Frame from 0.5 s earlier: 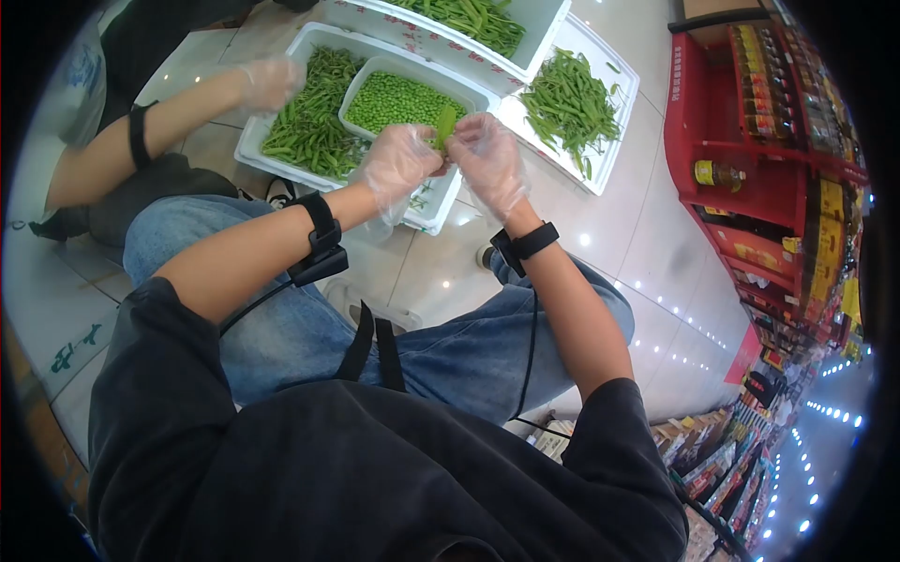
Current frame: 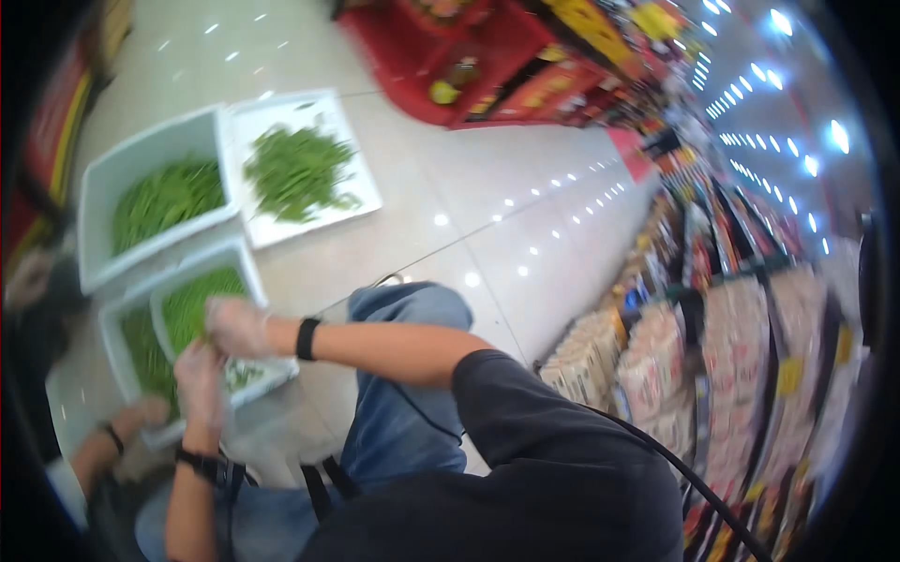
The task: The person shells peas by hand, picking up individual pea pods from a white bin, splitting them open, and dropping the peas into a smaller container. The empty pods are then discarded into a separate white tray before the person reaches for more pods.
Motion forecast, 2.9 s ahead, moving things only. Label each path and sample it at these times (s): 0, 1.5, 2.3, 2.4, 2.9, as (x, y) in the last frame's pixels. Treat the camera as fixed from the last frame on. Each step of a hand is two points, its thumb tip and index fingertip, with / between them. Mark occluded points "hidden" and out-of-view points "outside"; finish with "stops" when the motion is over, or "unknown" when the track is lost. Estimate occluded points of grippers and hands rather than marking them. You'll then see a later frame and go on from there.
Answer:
left hand: (212, 345)/(214, 331) (224, 343)/(226, 338) (223, 354)/(217, 349) (231, 357)/(224, 347) (204, 320)/(204, 316)
right hand: (221, 341)/(223, 337) (227, 328)/(235, 329) (212, 278)/(217, 270) (210, 313)/(217, 306) (262, 228)/(260, 232)

